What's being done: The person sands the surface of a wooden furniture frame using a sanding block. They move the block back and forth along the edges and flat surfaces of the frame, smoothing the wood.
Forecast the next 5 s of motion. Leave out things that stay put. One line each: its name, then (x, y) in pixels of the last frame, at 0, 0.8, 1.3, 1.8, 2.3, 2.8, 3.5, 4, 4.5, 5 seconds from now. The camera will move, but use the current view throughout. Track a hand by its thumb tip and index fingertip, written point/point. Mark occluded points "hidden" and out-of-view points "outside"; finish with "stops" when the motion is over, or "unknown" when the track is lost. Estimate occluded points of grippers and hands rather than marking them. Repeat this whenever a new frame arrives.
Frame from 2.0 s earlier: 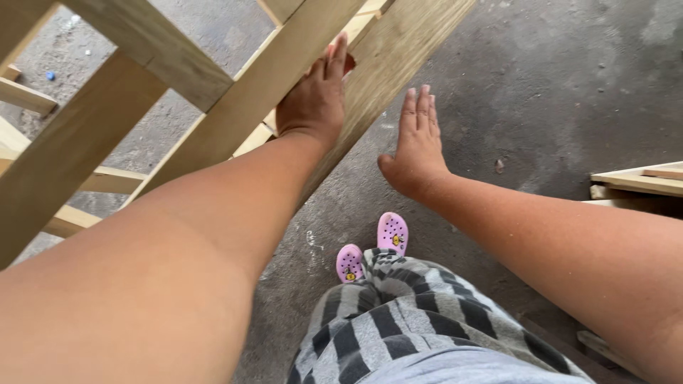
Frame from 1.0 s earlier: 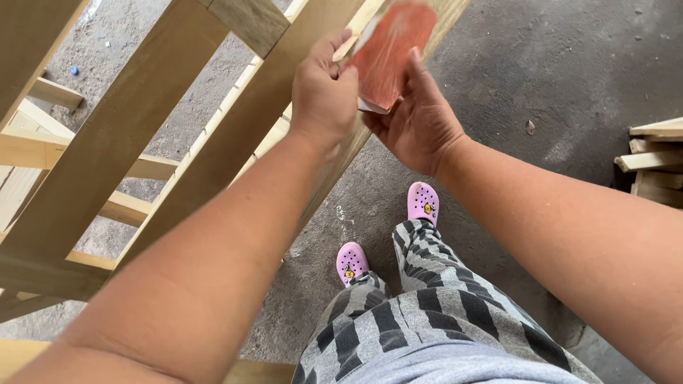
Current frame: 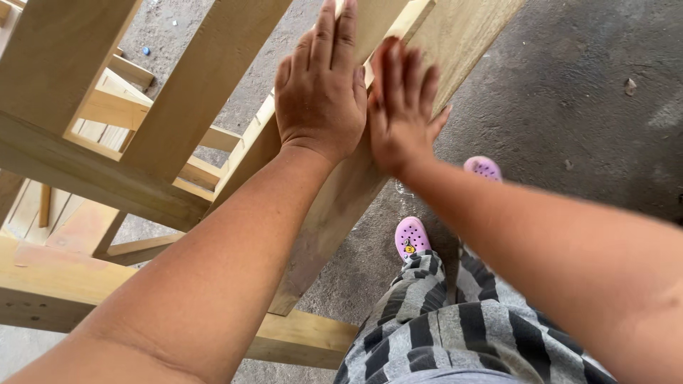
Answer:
orange-red sandpaper piece: (393, 53) outside (413, 122) (491, 14) (394, 139) (511, 7) (393, 157) outside outside outside
left hand: (355, 67)/(342, 1) (357, 60)/outside (356, 23)/outside (351, 26)/(350, 16) (354, 22)/(353, 29) (357, 15)/(349, 24) (357, 18)/(354, 1) (357, 15)/outside (359, 17)/outside (362, 12)/outside
right hand: (371, 96)/(391, 45) outside (389, 137)/(418, 113) (483, 22)/(507, 8) (382, 144)/(420, 121) (507, 11)/(529, 2) (414, 138)/(407, 137) outside (394, 92)/(408, 47) outside

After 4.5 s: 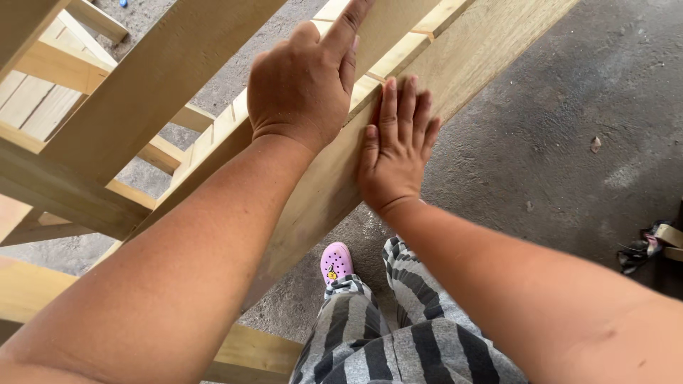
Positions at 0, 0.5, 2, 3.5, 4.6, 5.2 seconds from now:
orange-red sandpaper piece: (534, 11) outside (460, 19) outside (528, 23) (453, 99)
left hand: (348, 40)/outside (352, 36)/outside (350, 39)/outside (350, 45)/outside (374, 75)/(408, 37) (412, 90)/(418, 39)
right hand: (373, 121)/(396, 78) (448, 0)/outside (412, 63)/(430, 19) (461, 6)/outside (480, 23)/outside (402, 107)/(436, 76)

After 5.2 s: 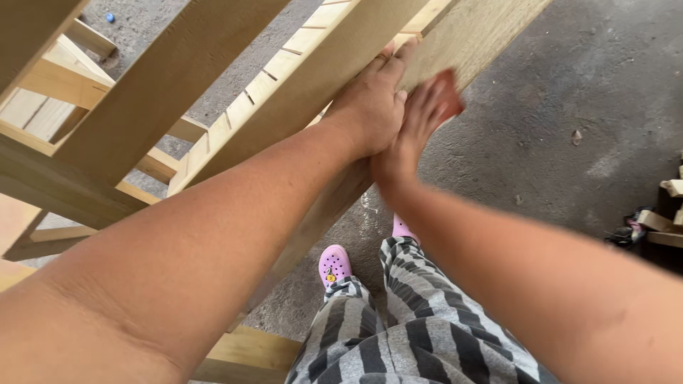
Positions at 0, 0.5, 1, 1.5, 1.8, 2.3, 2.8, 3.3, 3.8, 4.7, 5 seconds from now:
orange-red sandpaper piece: (443, 98) (417, 120) (463, 89) (444, 123) (433, 142) (452, 120) (436, 79) (453, 37) outside outside outside
left hand: (405, 91)/(407, 44) (414, 16)/outside (440, 9)/outside outside outside outside outside outside outside outside outside
right hand: (395, 109)/(426, 77) (390, 112)/(428, 87) (445, 87)/(476, 75) (467, 91)/(462, 90) (436, 128)/(427, 129) (456, 102)/(459, 97) (402, 89)/(428, 58) (410, 66)/(431, 25) outside (448, 40)/outside outside

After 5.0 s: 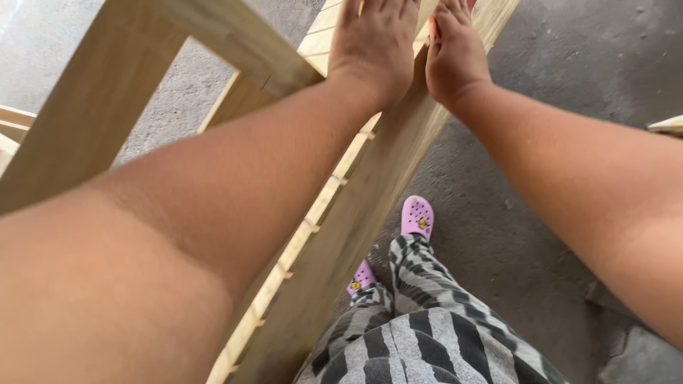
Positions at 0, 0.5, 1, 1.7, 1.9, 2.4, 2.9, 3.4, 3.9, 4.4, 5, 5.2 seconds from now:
orange-red sandpaper piece: (454, 9) outside outside outside (433, 71) (488, 10) (501, 11) (447, 104) (462, 94) (491, 43) (490, 43) (471, 66)
left hand: (401, 46)/outside outside outside outside outside outside unknown
right hand: (438, 21)/(435, 12) (434, 37)/(431, 6) outside outside (416, 99)/(420, 61) (463, 34)/outside (473, 21)/outside (422, 127)/(434, 90) (447, 112)/(454, 74) (471, 66)/(484, 35) (466, 70)/(477, 36) (454, 93)/(464, 58)

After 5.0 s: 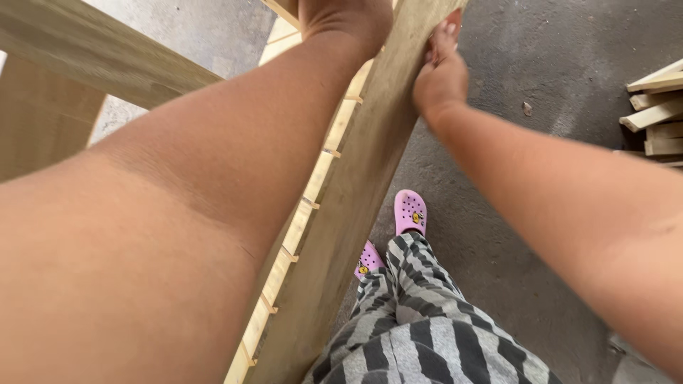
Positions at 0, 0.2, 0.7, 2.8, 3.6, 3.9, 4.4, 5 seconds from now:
orange-red sandpaper piece: (449, 27) (432, 55) (450, 21) (409, 4) outside outside outside outside
left hand: outside/(368, 19) outside/(365, 13) outside unknown
right hand: (429, 58)/(435, 21) (419, 86)/(424, 47) (428, 62)/(435, 24) (395, 50)/(386, 6) outside outside outside outside

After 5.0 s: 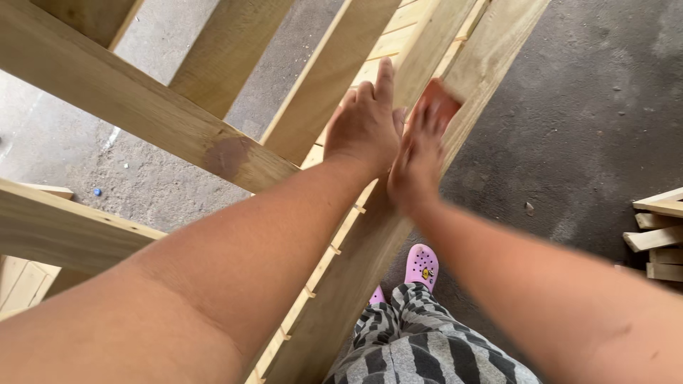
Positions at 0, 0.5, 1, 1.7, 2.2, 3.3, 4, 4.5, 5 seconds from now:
orange-red sandpaper piece: (437, 106) (413, 131) (433, 103) (397, 204) (438, 165) (460, 139) (448, 154) (464, 137) (462, 136)
left hand: (402, 109)/(380, 59) (394, 117)/(375, 77) (393, 117)/(374, 77) (392, 116)/(372, 78) (392, 117)/(374, 78) (390, 117)/(374, 97) (393, 117)/(373, 78) stops
right hand: (405, 130)/(421, 97) (387, 159)/(394, 121) (420, 122)/(429, 92) (386, 223)/(396, 191) (419, 189)/(426, 153) (437, 174)/(448, 138) (433, 176)/(447, 144) (444, 161)/(445, 134) (440, 163)/(451, 131)

